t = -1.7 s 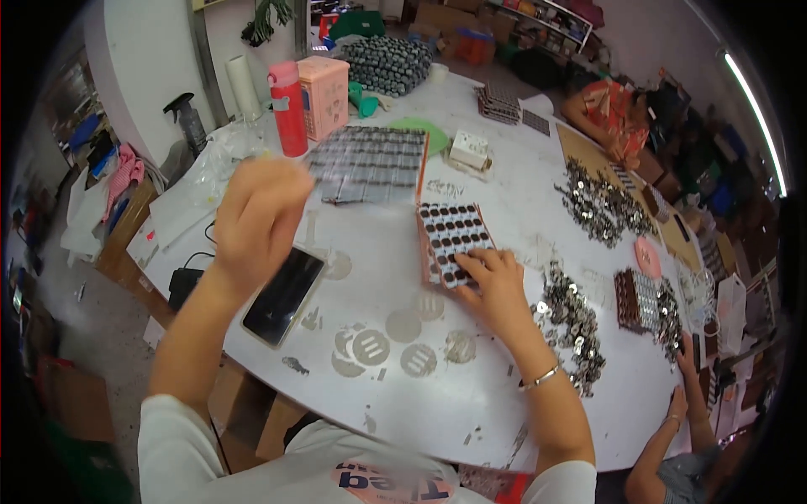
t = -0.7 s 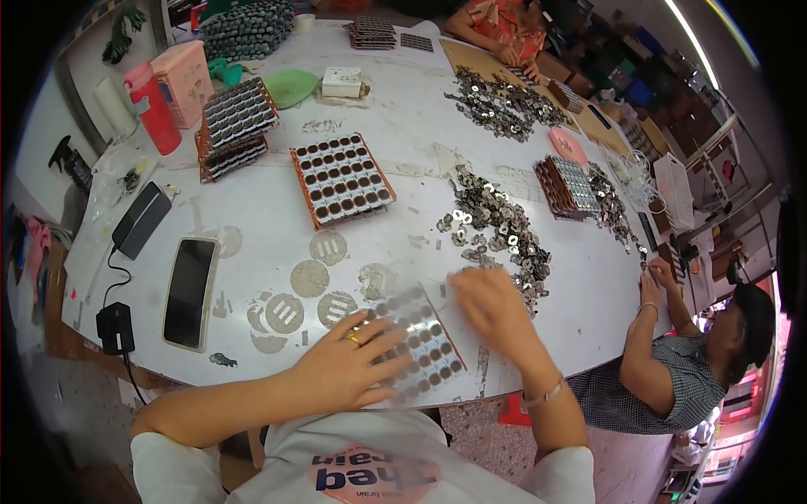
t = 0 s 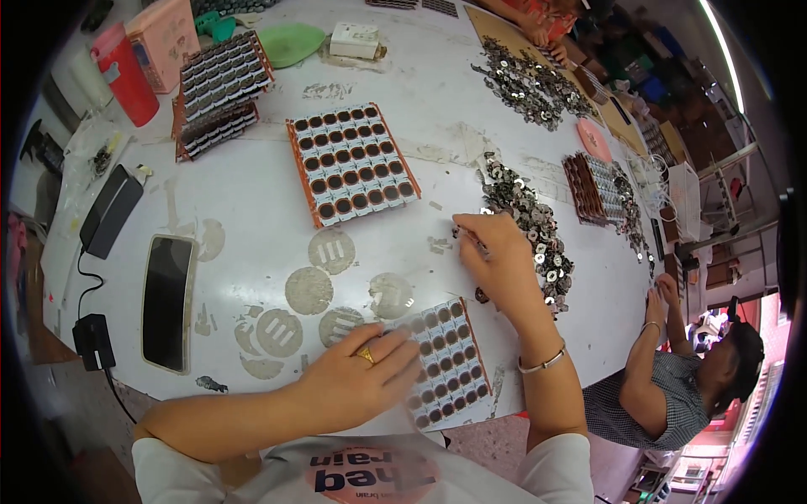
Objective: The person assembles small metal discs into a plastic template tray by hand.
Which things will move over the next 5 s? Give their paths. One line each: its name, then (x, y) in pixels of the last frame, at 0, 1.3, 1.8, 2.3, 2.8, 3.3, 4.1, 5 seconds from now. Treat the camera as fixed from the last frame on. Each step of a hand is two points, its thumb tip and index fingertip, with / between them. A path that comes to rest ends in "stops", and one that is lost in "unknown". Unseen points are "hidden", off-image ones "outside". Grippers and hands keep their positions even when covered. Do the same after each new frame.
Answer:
small metal disc: (458, 231) (395, 336) (397, 331) (389, 337) hidden hidden hidden hidden
small metal disc: hidden hidden hidden hidden (477, 222) (433, 314) (419, 331) hidden
left hand: (397, 388)/(411, 368) (392, 403)/(400, 377) (394, 402)/(400, 376) (393, 401)/(398, 378) (400, 391)/(400, 358) (401, 397)/(401, 362) (404, 407)/(401, 364) (406, 396)/(399, 370)
right hand: (469, 237)/(461, 222) (403, 341)/(396, 332) (401, 338)/(402, 322) (443, 317)/(435, 294) (477, 231)/(472, 210) (440, 308)/(435, 296) (422, 342)/(428, 327) (476, 260)/(463, 239)

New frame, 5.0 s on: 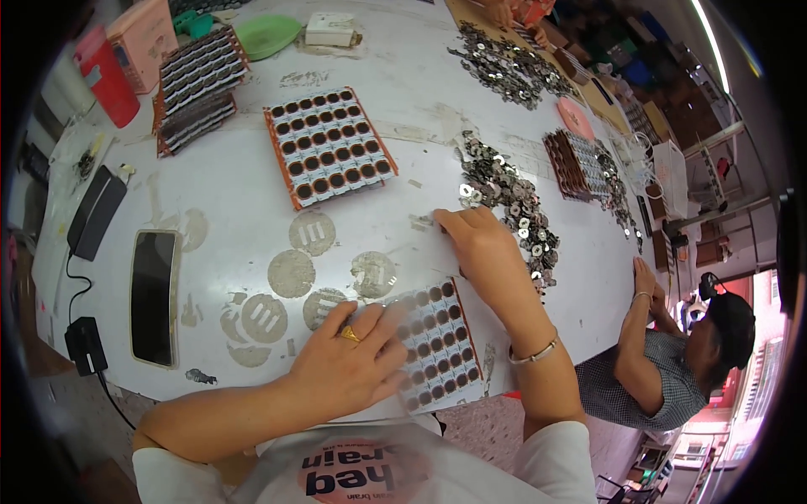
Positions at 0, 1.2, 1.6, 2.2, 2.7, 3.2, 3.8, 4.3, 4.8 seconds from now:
small metal disc: (439, 223) (398, 302) stops
small metal disc: hidden hidden hidden (463, 267) (419, 309) (414, 309) (414, 308) stops
left hand: (394, 377)/(385, 350) (396, 376)/(399, 340) (396, 380)/(397, 344) (395, 385)/(389, 354) (398, 387)/(391, 357) (398, 389)/(391, 358) (395, 389)/(387, 357) (396, 383)/(391, 351) (395, 384)/(391, 351)
right hand: (455, 236)/(440, 217) (419, 303)/(414, 293) (416, 313)/(421, 301) (484, 257)/(477, 239) (437, 312)/(427, 299) (422, 312)/(419, 305) (430, 311)/(426, 298) (477, 257)/(471, 240) (464, 260)/(457, 252)

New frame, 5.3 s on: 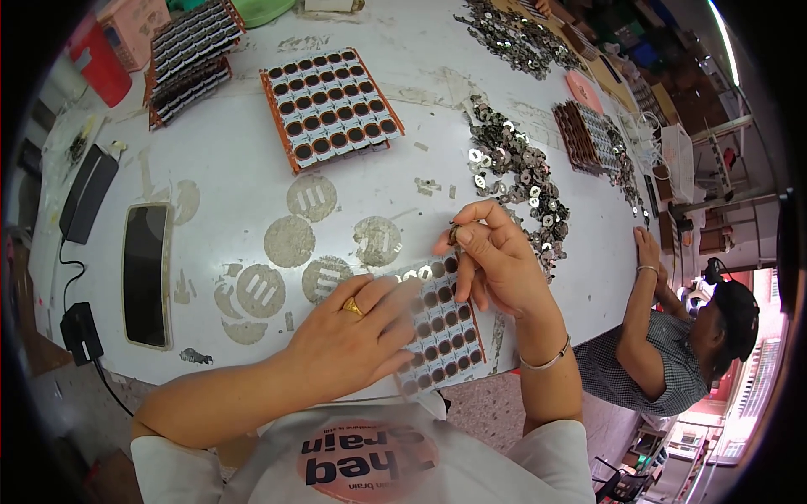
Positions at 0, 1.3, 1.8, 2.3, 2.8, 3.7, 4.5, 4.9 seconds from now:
small metal disc: (454, 236) (437, 265) stops
small metal disc: hidden (442, 240) (442, 240) (454, 263) (447, 259) (452, 263) stops
small metal disc: hidden hidden hidden hidden hidden (454, 206) (400, 267) (400, 295)
left hand: (401, 358)/(397, 323) (408, 369)/(409, 321) (408, 367)/(409, 320) (405, 360)/(406, 320) (405, 356)/(410, 317) (409, 342)/(408, 297) (390, 283)/(391, 273) (377, 267)/(374, 260)
right hand: (461, 227)/(453, 222) (442, 277)/(443, 262) (462, 245)/(458, 230) (466, 266)/(458, 255) (454, 260)/(448, 251) (468, 221)/(455, 200) (405, 274)/(400, 248) (411, 302)/(405, 290)

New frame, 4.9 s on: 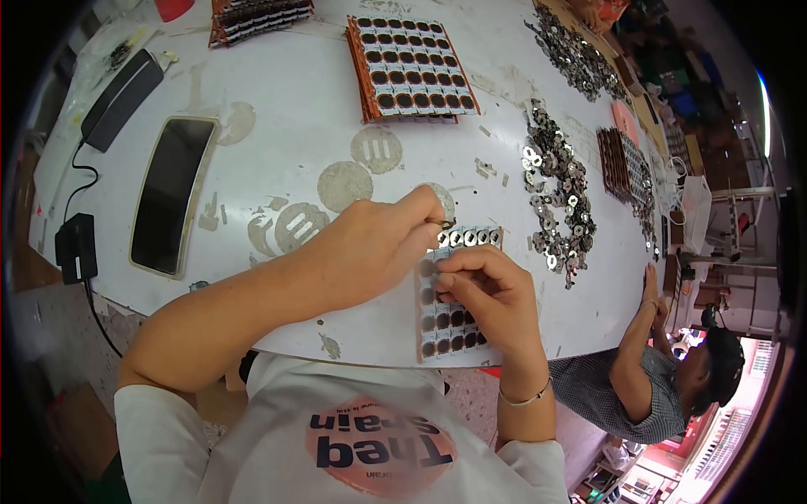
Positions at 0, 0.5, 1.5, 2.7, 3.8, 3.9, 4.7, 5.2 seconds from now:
small metal disc: (439, 267) (428, 262) (422, 271) hidden hidden hidden hidden hidden
small metal disc: (446, 224) (444, 232) (434, 234) (434, 271) hidden hidden hidden hidden
small metal disc: hidden hidden hidden hidden (495, 224) (495, 224) (461, 280) (446, 284)
small metal disc: hidden hidden hidden hidden (468, 179) (429, 174) (404, 166) (404, 166)
left hand: (428, 233)/(424, 226) (426, 239)/(423, 232) (416, 236)/(415, 231) (416, 351)/(415, 295) (427, 343)/(423, 298) (428, 341)/(423, 298) (427, 345)/(427, 296) (429, 342)/(425, 302)
right hand: (448, 277)/(444, 263) (435, 275)/(431, 263) (435, 281)/(442, 251) (441, 282)/(443, 270) (534, 228)/(531, 204) (530, 226)/(527, 204) (477, 276)/(473, 275) (459, 292)/(453, 280)

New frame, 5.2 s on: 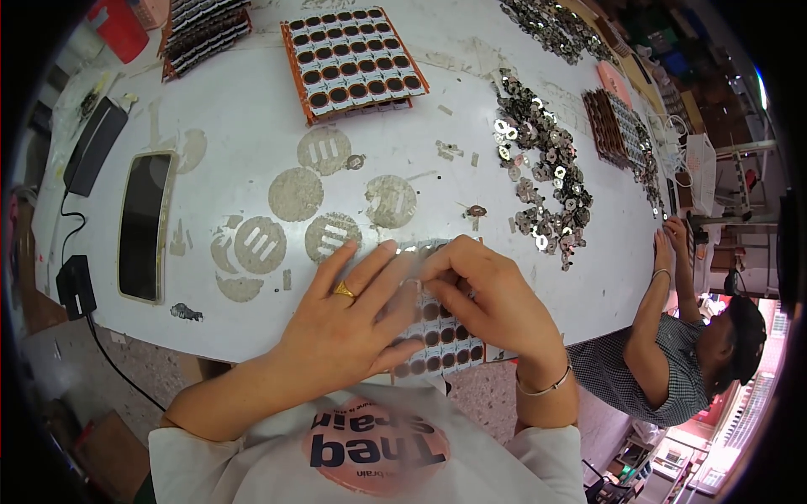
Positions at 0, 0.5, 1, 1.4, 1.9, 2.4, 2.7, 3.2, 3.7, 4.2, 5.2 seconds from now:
small metal disc: (356, 161) (356, 161) (356, 161) (356, 161) (404, 190) (448, 279) (431, 282) (422, 281) (425, 283) (426, 281) (427, 275)
small metal disc: (475, 212) (475, 212) (475, 212) (475, 212) (475, 212) (475, 212) (475, 212) (475, 212) (475, 212) (471, 213) (444, 280)
left hand: (411, 342)/(400, 301) (410, 344)/(400, 304) (411, 348)/(402, 302) (412, 345)/(418, 297) (409, 336)/(405, 291) (406, 334)/(407, 292) (408, 334)/(408, 292) (408, 335)/(408, 293) (403, 337)/(409, 290) stops
right hand: (438, 287)/(427, 275) (442, 286)/(433, 271) (435, 297)/(441, 279) (425, 217)/(417, 197) (416, 191)/(406, 175) (453, 285)/(445, 269) (449, 286)/(429, 270) (433, 282)/(427, 260) (436, 294)/(437, 277) (482, 219)/(481, 202) (451, 283)/(451, 270)

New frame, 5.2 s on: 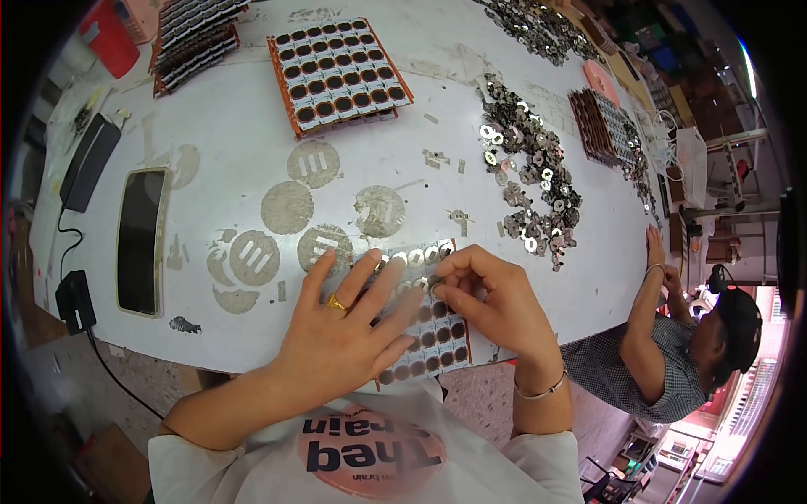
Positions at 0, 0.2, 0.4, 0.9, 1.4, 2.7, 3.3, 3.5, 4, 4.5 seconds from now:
small metal disc: hidden hidden hidden hidden (460, 207) (448, 272) (448, 272) (448, 272) hidden hidden
small metal disc: hidden hidden hidden hidden hidden hidden (454, 215) (452, 216) (416, 244) (403, 299)
left hand: (401, 340)/(408, 298) (399, 343)/(410, 299) (399, 344)/(409, 299) (400, 341)/(411, 296) (400, 333)/(409, 290) (395, 334)/(407, 290) (397, 329)/(409, 285) (401, 328)/(412, 283) (406, 275)/(394, 242) (379, 313)/(379, 305)
right hand: (444, 289)/(443, 277) (443, 290)/(445, 277) (442, 292)/(446, 275) (446, 293)/(447, 278) (468, 222)/(463, 199) (502, 233)/(503, 214) (473, 211)/(475, 190) (460, 211)/(459, 193) (425, 247)/(431, 215) (412, 296)/(407, 282)

